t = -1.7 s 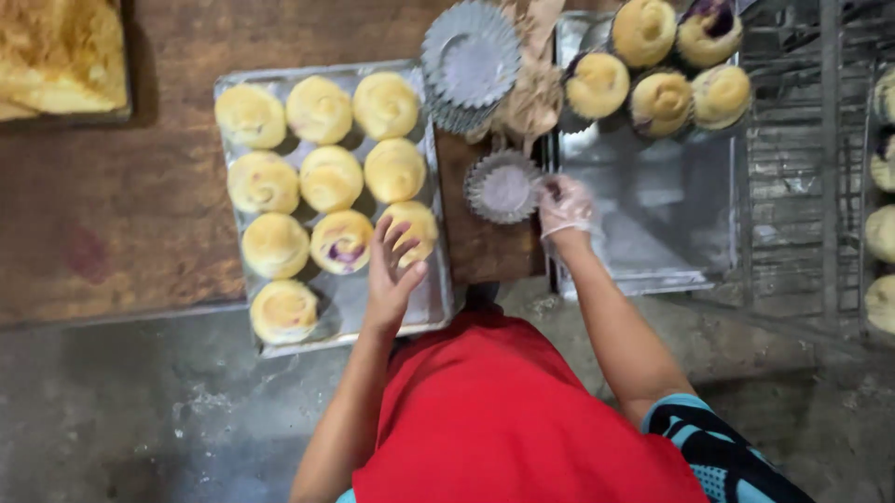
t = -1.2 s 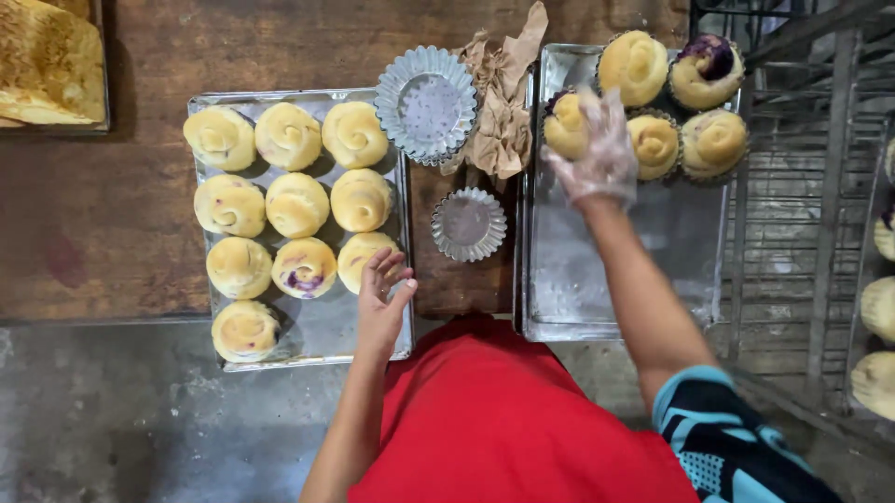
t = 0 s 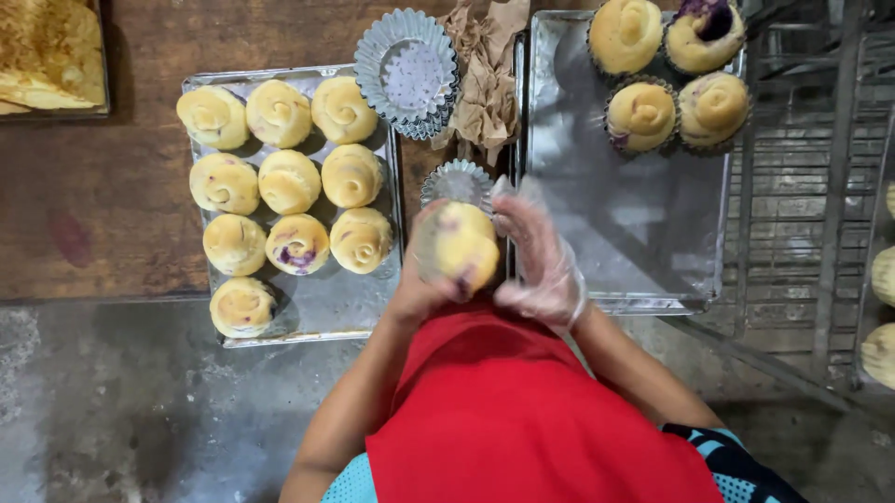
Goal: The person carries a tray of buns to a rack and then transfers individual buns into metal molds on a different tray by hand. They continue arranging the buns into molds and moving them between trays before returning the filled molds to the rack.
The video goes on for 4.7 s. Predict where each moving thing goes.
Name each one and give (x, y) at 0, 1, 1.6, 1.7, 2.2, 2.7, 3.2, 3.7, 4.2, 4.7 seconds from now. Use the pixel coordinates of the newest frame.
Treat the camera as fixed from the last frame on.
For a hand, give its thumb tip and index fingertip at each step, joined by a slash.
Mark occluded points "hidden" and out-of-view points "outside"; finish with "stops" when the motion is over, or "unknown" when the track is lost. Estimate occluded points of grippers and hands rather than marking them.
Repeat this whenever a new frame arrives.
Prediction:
fluted metal mold: (447, 249) (472, 273) (194, 303) (162, 325) (128, 383) (279, 347) (463, 205) (446, 204) stops
fluted metal mold: (640, 120) (640, 120) (640, 120) (640, 120) (640, 120) (640, 120) (640, 120) (625, 131) (597, 166) (463, 240)
swirled bun with purple side patch: (463, 246) (494, 257) (405, 287) (381, 304) (326, 285) (312, 299) (295, 316) stops
golden swirled bun: (640, 115) (640, 115) (640, 115) (640, 115) (640, 115) (640, 115) (640, 115) (625, 123) (600, 160) (461, 241)
left hand: (470, 282)/(447, 208) (488, 321)/(468, 240) (145, 368)/(194, 263) (110, 389)/(147, 298) (109, 429)/(135, 366) (248, 383)/(284, 296) (395, 288)/(398, 240) (469, 256)/(443, 208) (489, 242)/(456, 190) (443, 244)/(472, 210)
right hand: (505, 294)/(511, 203) (506, 224)/(464, 219) (439, 243)/(389, 247) (409, 258)/(364, 270) (337, 286)/(349, 258) (338, 307)/(335, 308) (501, 185)/(516, 176) (572, 145)/(610, 106) (561, 180)/(601, 134) (449, 260)/(442, 225)

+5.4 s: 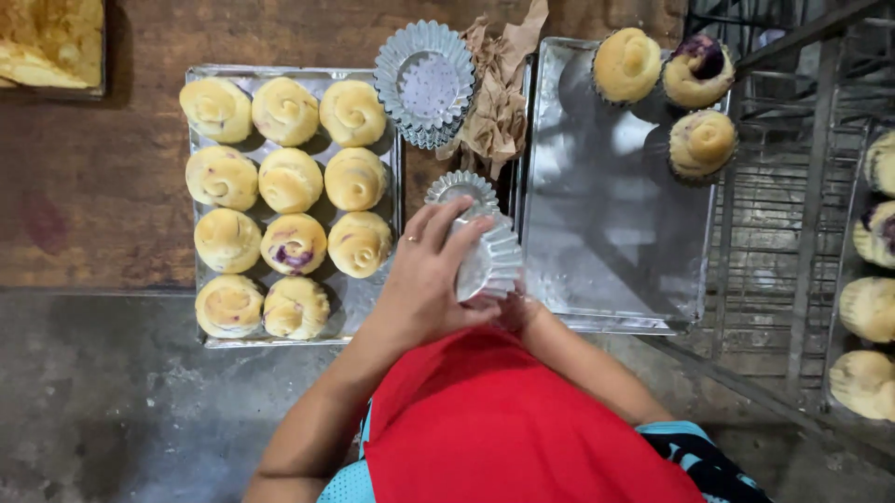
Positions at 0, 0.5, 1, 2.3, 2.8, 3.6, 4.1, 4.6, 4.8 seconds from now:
fluted metal mold: (484, 257) (232, 277) (60, 393) (460, 194) (421, 177) stops
golden swirled bun: (461, 251) (437, 262) (340, 313) (317, 291) stops
swirled bun with purple specks: (221, 177) (221, 177) (221, 177) (221, 177) (221, 177) (198, 161) (191, 165) stops
golden swirled bun: (355, 179) (355, 179) (355, 179) (355, 179) (355, 179) (336, 144) (327, 148) stops
golden swirled bun: (228, 239) (228, 239) (228, 239) (228, 239) (228, 239) (228, 239) (206, 231) (197, 226) (203, 223)
swirled bun with purple center: (294, 243) (294, 243) (294, 243) (294, 243) (294, 243) (294, 243) (276, 229) stops
golden swirled bun: (359, 243) (359, 243) (359, 243) (359, 243) (359, 243) (359, 243) (359, 243) (349, 212) (359, 200)
left hand: (491, 303)/(480, 211) (252, 326)/(236, 218) (80, 418)/(117, 321) (192, 290)/(159, 269) (192, 187)/(169, 164) (221, 175)/(182, 128) (226, 247)/(190, 199) (224, 241)/(193, 190) (231, 245)/(198, 195)
right hand: (488, 250)/(452, 225) (478, 238)/(433, 228) (359, 323)/(367, 273) (491, 180)/(505, 151) (351, 146)/(374, 89) (345, 166)/(372, 102) (285, 238)/(289, 189) (354, 243)/(398, 175) (372, 215)/(391, 163)

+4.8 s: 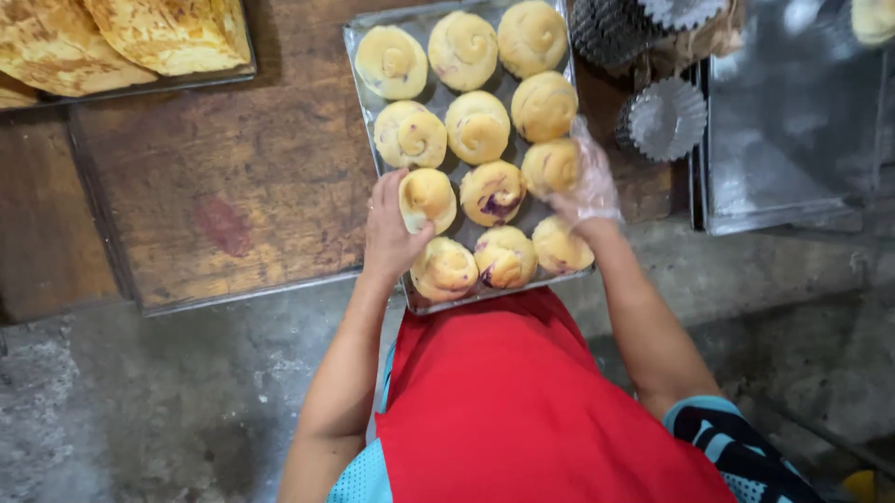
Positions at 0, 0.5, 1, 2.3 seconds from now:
golden swirled bun: (562, 245) (562, 245) (551, 256) (531, 216)
golden swirled bun: (552, 169) (562, 187) stops
golden swirled bun: (443, 268) (440, 275) (430, 273) (409, 244)
left hand: (428, 224)/(401, 173) (441, 302)/(433, 246) (442, 302)/(434, 253) (405, 289)/(365, 282)
right hand: (541, 186)/(577, 130) (479, 289)/(481, 231) (536, 285)/(562, 222) (563, 266)/(566, 245)

